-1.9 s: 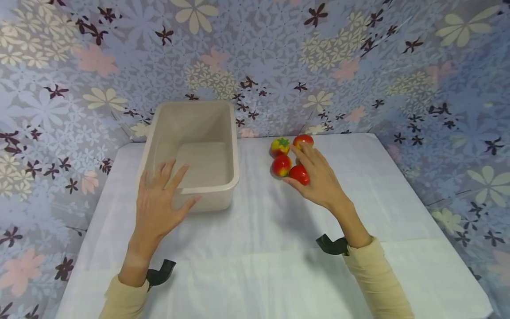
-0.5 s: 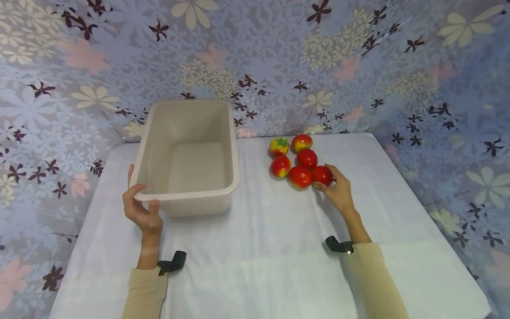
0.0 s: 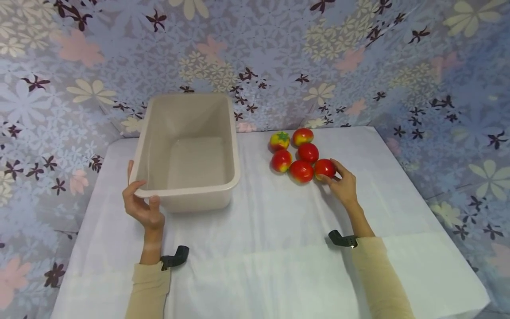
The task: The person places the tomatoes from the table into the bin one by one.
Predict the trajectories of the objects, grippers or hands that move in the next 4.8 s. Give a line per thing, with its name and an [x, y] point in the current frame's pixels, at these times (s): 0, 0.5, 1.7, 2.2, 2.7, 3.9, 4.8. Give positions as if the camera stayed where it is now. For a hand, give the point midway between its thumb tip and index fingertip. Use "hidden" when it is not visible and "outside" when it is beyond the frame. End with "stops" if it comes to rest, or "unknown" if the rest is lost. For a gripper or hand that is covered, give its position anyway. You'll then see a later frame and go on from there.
red toy tomato: [324, 169] [318, 158] [236, 142] [219, 152] [205, 180] stops
right hand: [330, 167] [326, 155] [248, 140] [230, 151] [232, 155] [306, 141] [309, 163]

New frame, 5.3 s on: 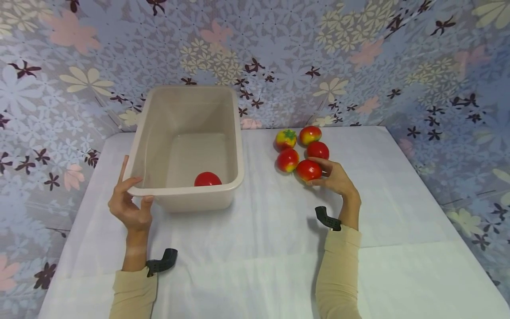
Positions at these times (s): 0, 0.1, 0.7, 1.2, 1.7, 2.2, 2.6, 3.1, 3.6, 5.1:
red toy tomato: [309, 171] [309, 171] [312, 161] [302, 147] [279, 139] [254, 137] [241, 136] [226, 144] [221, 148] [218, 183]
right hand: [313, 170] [313, 170] [316, 161] [308, 145] [287, 138] [263, 138] [252, 138] [236, 146] [231, 149] [273, 137]

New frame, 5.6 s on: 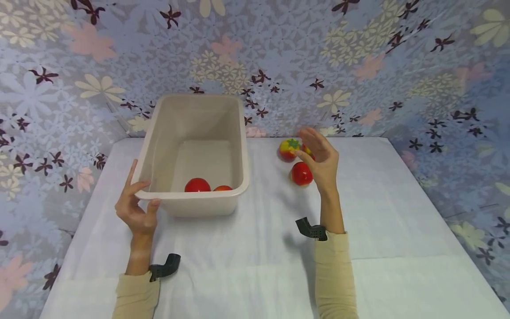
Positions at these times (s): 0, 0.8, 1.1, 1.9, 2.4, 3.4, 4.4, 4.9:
red and yellow toy tomato: [301, 174] [301, 174] [301, 174] [304, 173] [303, 172] [289, 158] [273, 148] [263, 145]
right hand: [307, 140] [317, 154] [316, 159] [307, 170] [307, 170] [293, 157] [279, 147] [271, 146]

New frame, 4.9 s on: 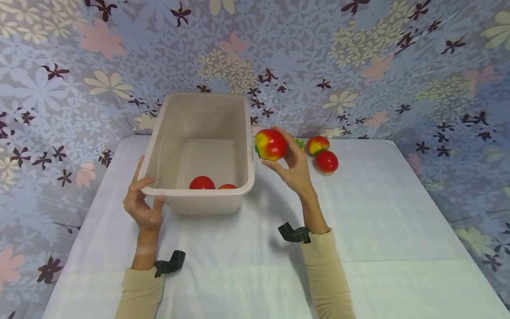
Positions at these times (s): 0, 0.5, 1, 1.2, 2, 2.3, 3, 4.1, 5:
red and yellow toy tomato: [270, 144] [256, 146] [247, 149] [244, 150] [212, 150] stops
right hand: [277, 146] [263, 147] [257, 150] [253, 150] [267, 146] [289, 140] [329, 137] [341, 149] [336, 159]

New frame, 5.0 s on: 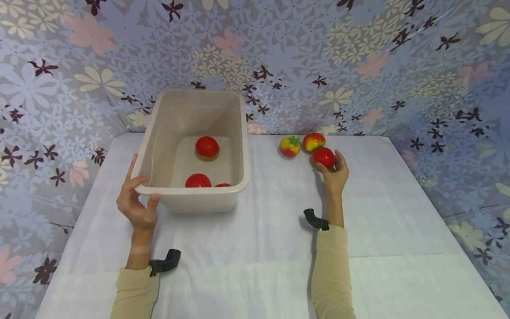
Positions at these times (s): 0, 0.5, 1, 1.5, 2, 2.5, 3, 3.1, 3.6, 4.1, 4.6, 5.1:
deep red toy tomato: [324, 159] [324, 158] [327, 152] [324, 141] [314, 138] [302, 132] [298, 126] [294, 125] [276, 126] [257, 130] [242, 135] [233, 141]
right hand: [332, 156] [332, 156] [336, 150] [334, 140] [325, 137] [314, 132] [311, 128] [308, 127] [291, 129] [274, 133] [259, 139] [251, 145]

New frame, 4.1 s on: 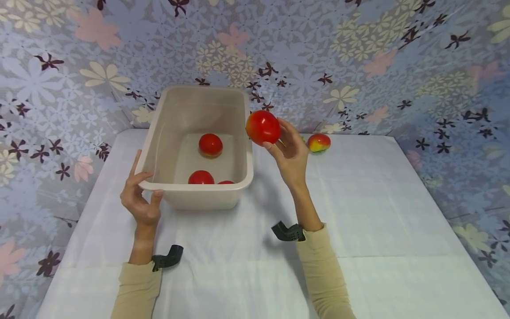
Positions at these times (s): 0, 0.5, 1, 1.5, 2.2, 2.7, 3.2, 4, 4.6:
deep red toy tomato: [262, 128] [247, 133] [237, 139] [228, 157] [206, 150] stops
right hand: [278, 132] [263, 137] [255, 143] [250, 147] [268, 140] [277, 132] [298, 125] [300, 140] [301, 141]

